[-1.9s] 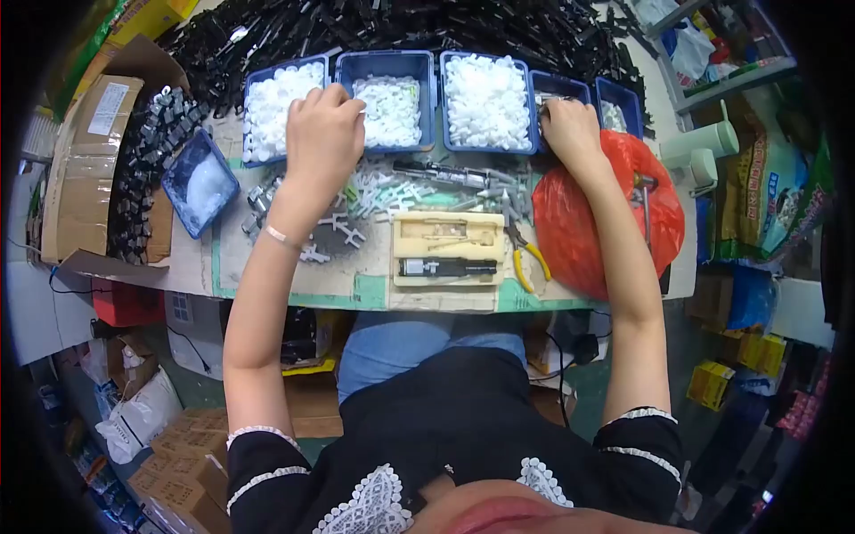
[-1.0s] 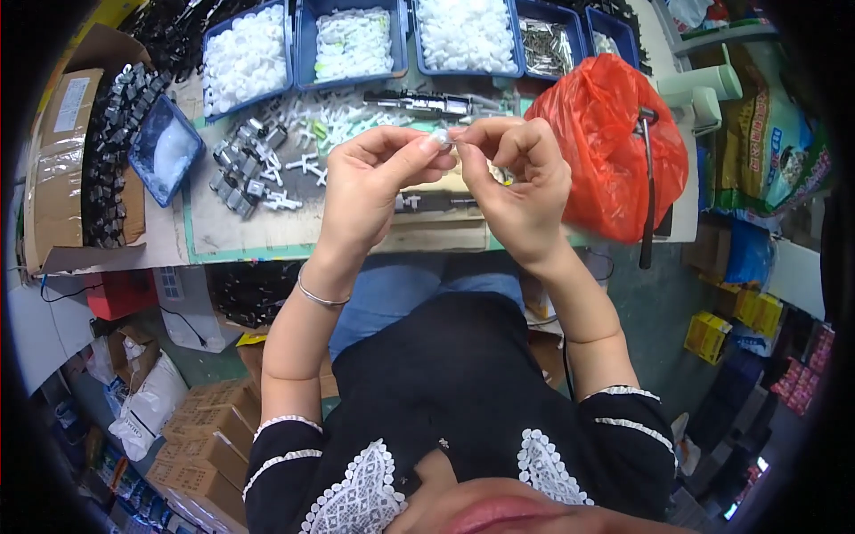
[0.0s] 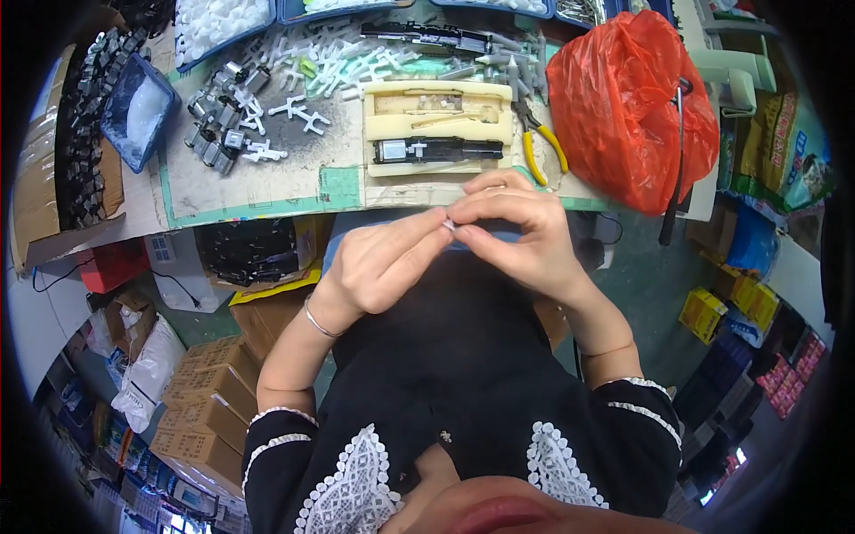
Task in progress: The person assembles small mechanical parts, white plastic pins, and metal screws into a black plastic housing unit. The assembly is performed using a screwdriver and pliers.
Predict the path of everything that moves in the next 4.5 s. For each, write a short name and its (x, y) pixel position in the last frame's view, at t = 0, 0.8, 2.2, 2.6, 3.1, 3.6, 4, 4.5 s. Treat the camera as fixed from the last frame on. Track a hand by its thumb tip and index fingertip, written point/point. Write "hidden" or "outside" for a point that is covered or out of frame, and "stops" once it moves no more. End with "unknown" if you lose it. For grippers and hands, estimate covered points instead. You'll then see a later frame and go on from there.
small white plastic piece: (449, 224) (422, 153) stops
thin metal pin: (452, 224) (427, 154) hidden hidden hidden hidden hidden hidden
small white plastic roller: hidden hidden hidden (208, 30) (358, 52) (443, 145) (452, 211) (452, 153)
thin metal pin: hidden hidden hidden hidden outside (458, 149) (454, 212) (455, 159)
left hand: (437, 239)/(438, 229) (438, 202)/(433, 169) (226, 39)/(215, 41) (222, 20)/(219, 21) (347, 63)/(353, 42) (420, 148)/(439, 125) (444, 215)/(433, 184) (421, 193)/(413, 159)
right hand: (460, 231)/(460, 221) (450, 171)/(449, 160) outside outside outside (465, 160)/(490, 151) (469, 216)/(467, 204) (463, 171)/(468, 164)

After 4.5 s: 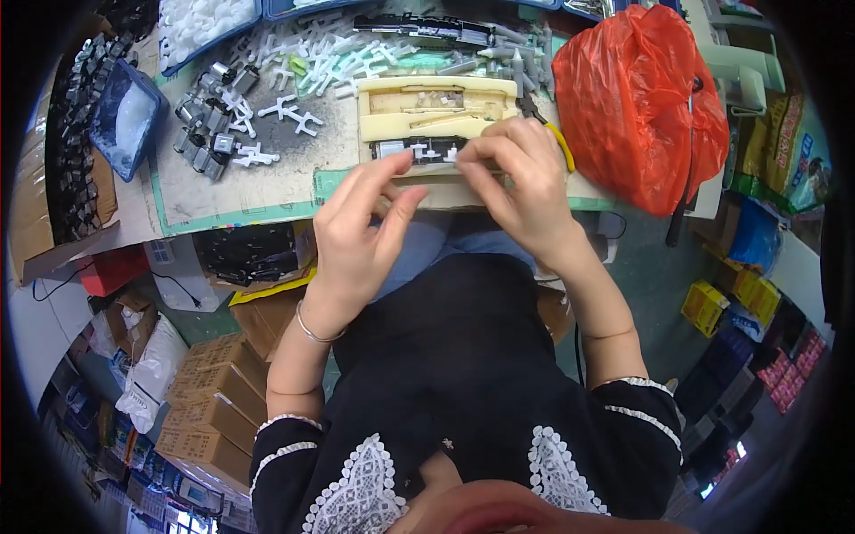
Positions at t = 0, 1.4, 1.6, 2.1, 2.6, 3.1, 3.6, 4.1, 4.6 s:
white forked plastic rod: (306, 123) (309, 124) (313, 125) (308, 117) (235, 114) (181, 117) (142, 123) (329, 122) (411, 155)
gray metal spring: hidden (519, 65) (532, 56) (501, 83) (425, 80) (413, 75) (402, 83) (372, 124) (449, 162)
left hand: (420, 195)/(410, 159) (302, 135)/(293, 116) (317, 139)/(310, 115) (321, 137)/(316, 116) (186, 191)/(189, 173) (144, 119)/(150, 114) (135, 122)/(139, 116) (300, 143)/(303, 118) (376, 161)/(378, 137)
right hand: (464, 172)/(470, 164) (513, 76)/(522, 58) (525, 67)/(533, 46) (496, 88)/(505, 63) (453, 87)/(452, 48) (440, 89)/(437, 51) (434, 95)/(430, 55) (420, 152)/(417, 96) (449, 189)/(451, 147)

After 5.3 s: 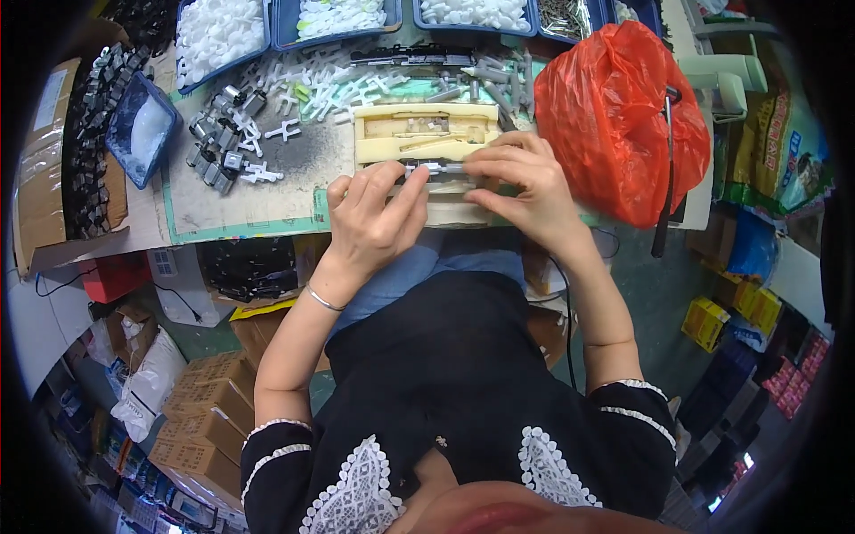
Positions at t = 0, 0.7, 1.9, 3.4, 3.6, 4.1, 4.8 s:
small hammer with yellow tip: (669, 171) (669, 171) (669, 171) (586, 186) (585, 177) (564, 184) (464, 171)
black plastic housing cover: hidden hidden (453, 243) (438, 166) (436, 165) (435, 167) (413, 172)
left hand: (415, 194)/(423, 174) outside (413, 241)/(440, 215) (418, 186)/(424, 160) (418, 182)/(424, 156) (418, 182)/(420, 161) (434, 230)/(428, 232)
right hand: (475, 194)/(473, 170) (522, 163)/(529, 145) (470, 255)/(464, 211) (556, 177)/(555, 136) (560, 170)/(563, 126) (533, 178)/(535, 137) (448, 168)/(440, 147)

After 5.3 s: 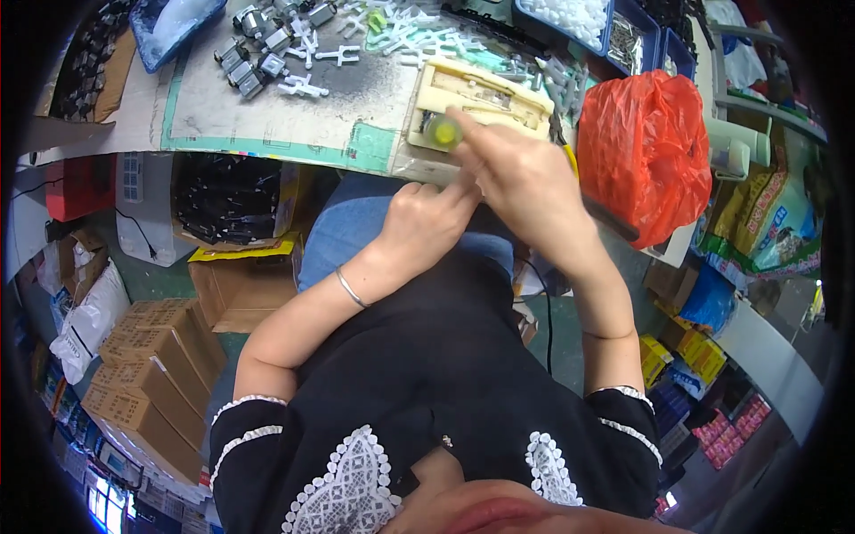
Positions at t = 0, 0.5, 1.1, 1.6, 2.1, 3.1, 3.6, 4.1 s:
small hammer with yellow tip: (488, 154) (695, 154) (679, 206) stops
yellow-handled pliers: (564, 144) (564, 144) (566, 148) (552, 184) (529, 188) (561, 163) stops
black plastic housing: (482, 138) (482, 138) (498, 122) (479, 154) (493, 146) (429, 164) (362, 201) hidden
black plastic housing cover: (480, 132) (480, 132) (500, 118) (480, 151) (497, 143) (431, 165) (362, 201) hidden
left hand: (458, 201)/(461, 196) (454, 189)/(469, 187) (499, 141)/(497, 97) (489, 142)/(502, 122) (490, 151)/(509, 120) (378, 66)/(405, 78) (308, 131)/(345, 119) (280, 270)/(276, 268)
right hand: (460, 157)/(454, 119) (695, 132)/(703, 131) (554, 179)/(567, 160) (538, 196)/(551, 198) (506, 218)/(515, 214) (451, 231)/(463, 173) (407, 273)/(396, 245) (502, 39)/(498, 28)

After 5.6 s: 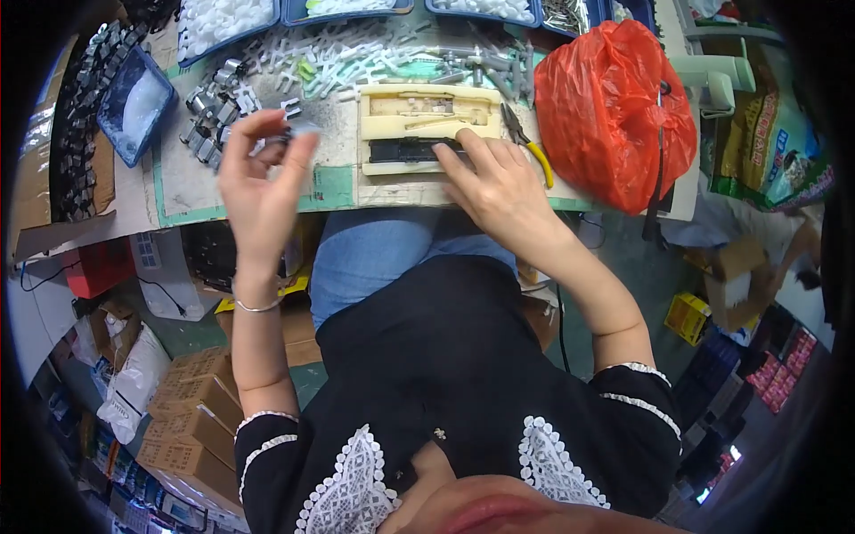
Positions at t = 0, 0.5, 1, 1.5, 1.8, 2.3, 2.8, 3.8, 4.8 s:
silver metal latch block: (297, 129) (383, 146) stops
small white plastic roller: hidden hidden hidden hidden hidden (459, 17) (490, 97) (413, 152) (411, 148)
thin metal pin: hidden hidden hidden hidden hidden (527, 33) (510, 94) (416, 156) hidden
left hand: (308, 135)/(290, 118) (386, 143)/(377, 138) (455, 30)/(459, 15) outside outside (442, 16)/(453, 5) (464, 99)/(470, 83) (404, 175)/(403, 159) (352, 10)/(349, 6)
right hand: (457, 183)/(446, 153) (453, 179)/(445, 149) (551, 9)/(557, 5) outside outside (526, 38)/(537, 35) (515, 107)/(537, 118) (426, 149)/(429, 140) (552, 7)/(549, 6)

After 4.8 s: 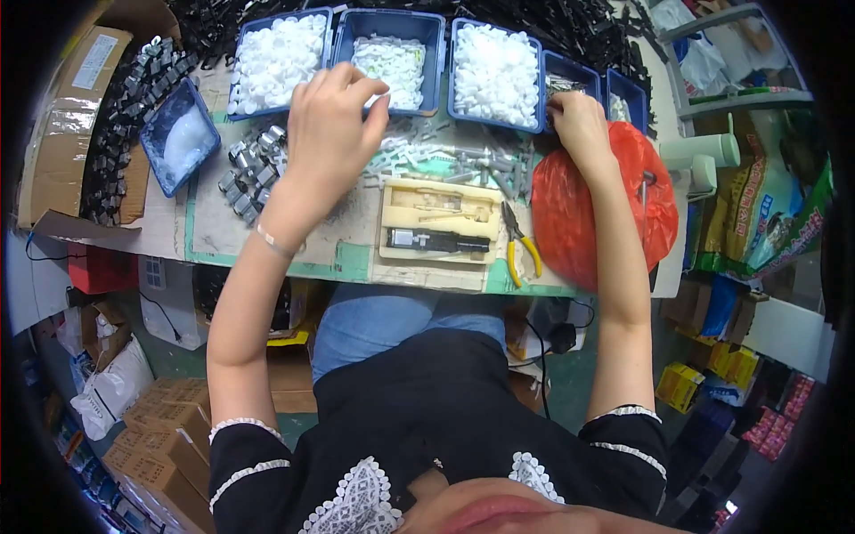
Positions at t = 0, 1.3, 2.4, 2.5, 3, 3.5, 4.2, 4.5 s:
small white plastic piece: hidden (450, 118) (435, 246) (431, 238) stops
thin metal pin: hidden (511, 147) (441, 247) (435, 241) (433, 235) hidden hidden hidden
left hand: (388, 106)/(386, 101) (441, 113)/(439, 115) (421, 275)/(420, 253) (419, 273)/(421, 255) (418, 278)/(426, 245) (414, 248)/(404, 241) (303, 66)/(297, 60) (305, 49)/(298, 52)
right hand: (557, 106)/(554, 104) (517, 165)/(532, 167) (450, 258)/(452, 249) (445, 249)/(446, 240) (458, 250)/(454, 230) (555, 110)/(556, 106) (598, 103)/(593, 98) (572, 123)/(571, 120)

